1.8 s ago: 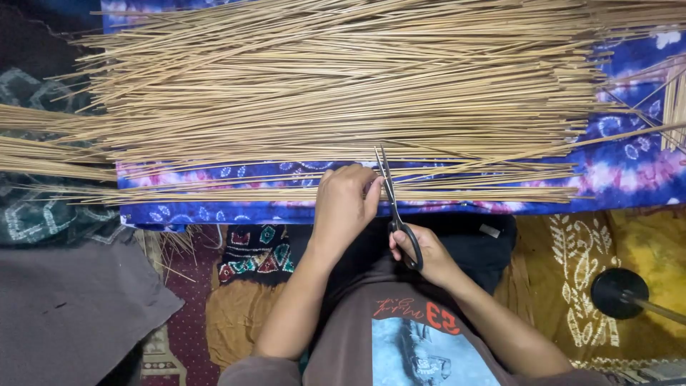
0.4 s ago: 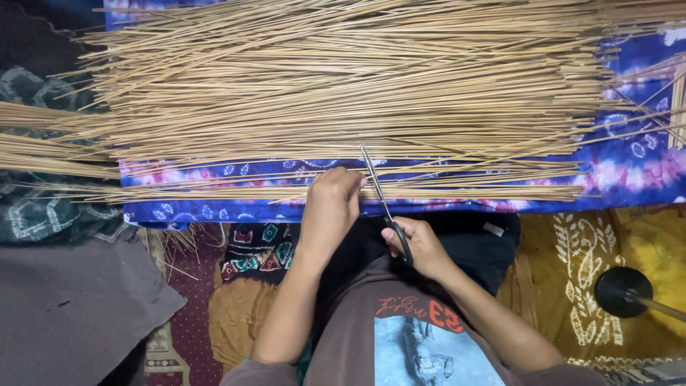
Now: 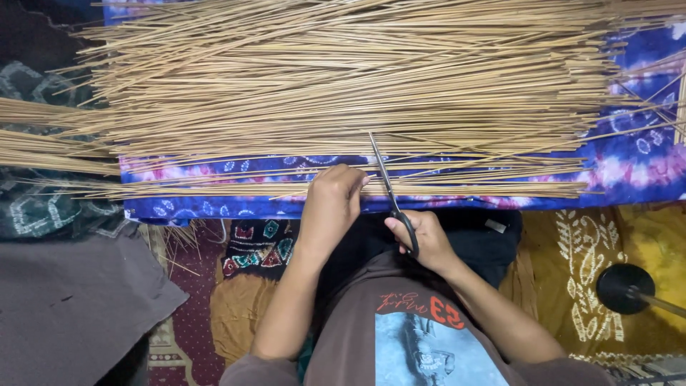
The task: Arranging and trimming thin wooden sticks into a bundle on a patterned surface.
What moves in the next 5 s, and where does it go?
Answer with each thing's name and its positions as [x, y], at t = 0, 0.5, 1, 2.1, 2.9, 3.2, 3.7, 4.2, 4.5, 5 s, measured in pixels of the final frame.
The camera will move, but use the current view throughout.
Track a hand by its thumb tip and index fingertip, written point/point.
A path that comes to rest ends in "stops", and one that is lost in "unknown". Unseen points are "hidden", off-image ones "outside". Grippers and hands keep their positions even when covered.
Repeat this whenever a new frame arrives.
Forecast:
black-handled scissors: [392, 200] [394, 153] [346, 131] [341, 139] [341, 139] [341, 139] [341, 139] [341, 139] [341, 139] [346, 129]
long thin wooden stick: [477, 160] [481, 160] [487, 157] [545, 137] [552, 132] [544, 135] [575, 133] [494, 132] [489, 114] [492, 111]
left hand: [365, 179]/[366, 183] [298, 168]/[313, 157] [340, 166]/[352, 163] [412, 180]/[413, 163] [416, 170]/[416, 167] [416, 167]/[417, 167] [407, 170]/[404, 155] [337, 142]/[334, 121] [345, 151]/[322, 142] [382, 158]/[350, 129]
right hand: [390, 220]/[397, 243] [402, 183]/[426, 185] [370, 169]/[370, 156] [505, 163]/[500, 147] [512, 154]/[507, 144] [512, 153]/[513, 149] [554, 146]/[548, 138] [421, 136]/[407, 133] [418, 122]/[405, 119] [430, 113]/[421, 114]

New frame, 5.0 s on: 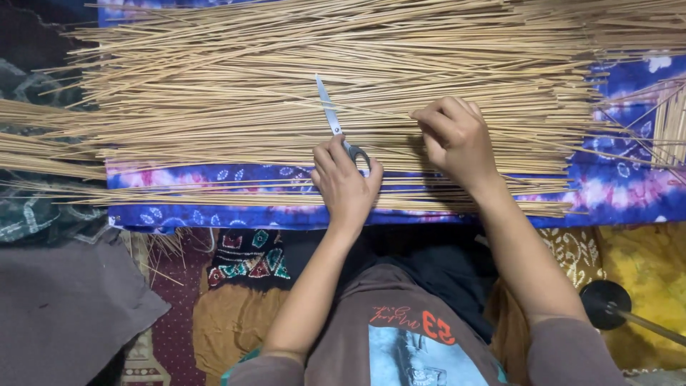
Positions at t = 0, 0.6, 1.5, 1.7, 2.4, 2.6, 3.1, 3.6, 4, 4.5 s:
black-handled scissors: [339, 135] [190, 190] [267, 100] [272, 90] stops
long thin wooden stick: [482, 121] [434, 116] [482, 98] [489, 113] [472, 167] [472, 167] [467, 166] [466, 163] [470, 171] [467, 159]
left hand: [374, 165]/[344, 135] [241, 189]/[195, 193] [293, 133]/[271, 105] [301, 138]/[286, 114] [331, 183]/[336, 182] [334, 183]/[339, 183] [331, 183]/[335, 183] [328, 192]/[335, 177] [329, 186]/[340, 177] [330, 176]/[338, 172]
right hand: [423, 121]/[414, 122] [367, 118]/[357, 114] [434, 82]/[418, 72] [431, 101]/[419, 97] [406, 169]/[401, 163] [401, 170]/[395, 171] [393, 170]/[391, 170] [393, 167]/[390, 168] [390, 179]/[391, 172] [393, 179]/[394, 175]

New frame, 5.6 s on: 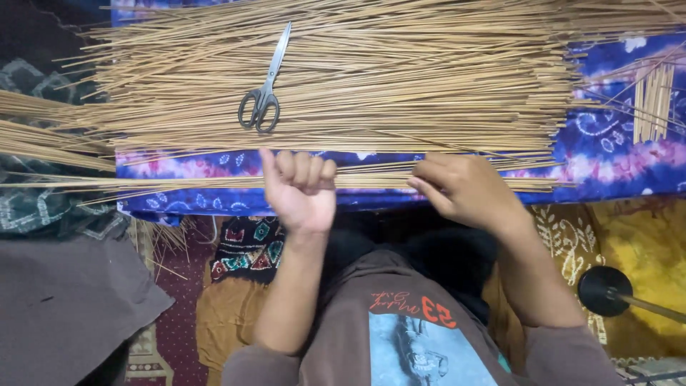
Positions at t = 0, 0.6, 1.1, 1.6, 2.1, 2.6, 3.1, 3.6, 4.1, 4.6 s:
long thin wooden stick: [354, 172] [290, 186] [245, 170] [250, 163] [348, 184] [335, 186] [323, 188] [324, 190] [329, 196] [334, 199]
left hand: [255, 149]/[283, 184] [266, 159]/[294, 196] [348, 157]/[368, 198] [375, 161]/[385, 202] [266, 159]/[292, 183] [204, 165]/[232, 188] [201, 171]/[226, 193] [214, 172]/[238, 196] [216, 175]/[244, 197] [228, 180]/[259, 199]
right hand: [419, 184]/[422, 185] [556, 145]/[501, 133] [481, 170]/[432, 164] [450, 208]/[439, 211] [544, 196]/[541, 185] [571, 176]/[534, 171] [537, 186]/[527, 162] [552, 182]/[528, 162] [564, 181]/[542, 169] [558, 196]/[543, 186]

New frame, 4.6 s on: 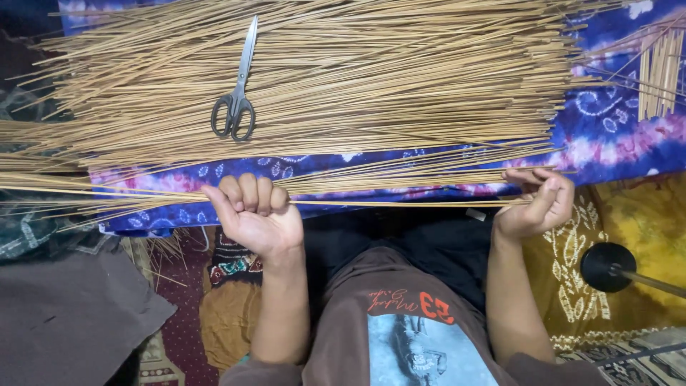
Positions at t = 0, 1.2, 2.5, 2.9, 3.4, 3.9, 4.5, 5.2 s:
black-handled scissors: [239, 89] [239, 89] [239, 89] [239, 89] [239, 89] [239, 89] [239, 89] [253, 88]
long thin wooden stick: [316, 203] [396, 174] [485, 155] [482, 155] [480, 154] [475, 156] [468, 152] [458, 152]
left hand: [200, 193]/[236, 210] [353, 159]/[399, 161] [378, 181]/[378, 171] [379, 186]/[379, 179] [378, 183]/[378, 175] [372, 183]/[372, 177] [384, 168]/[382, 164] [348, 172]/[352, 171]
right hand: [553, 182]/[538, 172] [403, 179]/[395, 173] [410, 170]/[421, 177] [413, 171]/[426, 178] [415, 170]/[426, 179] [415, 169]/[425, 176] [284, 123]/[299, 123] [272, 111]/[292, 113]

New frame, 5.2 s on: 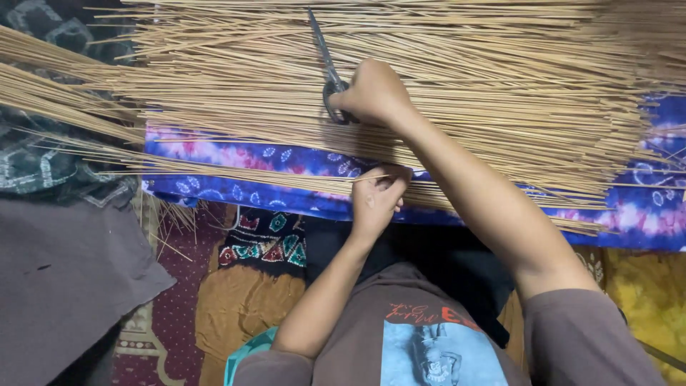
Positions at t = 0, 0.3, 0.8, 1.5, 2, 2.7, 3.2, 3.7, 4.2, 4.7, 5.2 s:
black-handled scissors: [332, 75] [458, 123] [441, 234] [423, 207] [434, 190] [393, 142] stops
long thin wooden stick: [525, 180] [528, 175] [542, 171] [539, 173] [554, 176] [576, 181] [595, 186] [589, 183] [597, 189] [577, 128] [466, 126]
left hand: [407, 178]/[409, 177] [405, 175]/[407, 169] [411, 169]/[411, 164] [410, 172]/[409, 170] [373, 156]/[378, 156] [451, 208]/[442, 190] [459, 184]/[465, 160] [459, 169]/[467, 162] [450, 167]/[461, 160] [474, 162]/[468, 130] [280, 105]/[294, 104]
right hand: [338, 102]/[356, 108] [435, 167]/[440, 161] [443, 258]/[428, 275] [419, 222]/[411, 243] [424, 208]/[435, 225] [476, 165]/[469, 182] [563, 182]/[566, 159] [541, 183]/[546, 176] [575, 185]/[571, 181] outside [530, 136]/[525, 130]

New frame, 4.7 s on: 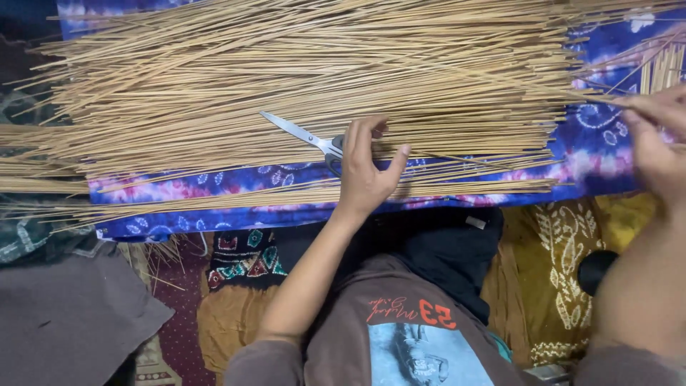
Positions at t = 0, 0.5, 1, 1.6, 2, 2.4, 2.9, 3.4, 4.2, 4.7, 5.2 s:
black-handled scissors: [324, 146] [324, 146] [324, 146] [320, 138] [370, 112] [438, 114] [430, 119] [450, 93] [434, 102] [436, 84] [438, 87]
long thin wooden stick: [514, 90] [390, 114] hidden hidden hidden hidden hidden hidden hidden hidden hidden
left hand: [404, 147]/[389, 117] [198, 133]/[213, 128] [279, 158]/[282, 149] [313, 175]/[312, 171] [317, 176]/[317, 173] [320, 175]/[321, 172] [332, 175]/[330, 172] [332, 173]/[333, 171] [335, 162]/[336, 164] [335, 135]/[339, 132] [336, 135]/[335, 134]
right hand: [631, 114]/[625, 101] [452, 111]/[445, 106] [385, 82]/[389, 79] [340, 158]/[349, 140] [388, 140]/[385, 125] [427, 141]/[432, 139] [440, 153]/[447, 130] [463, 111]/[469, 98] [433, 123]/[439, 112] [433, 103]/[439, 92] [431, 108]/[437, 98]

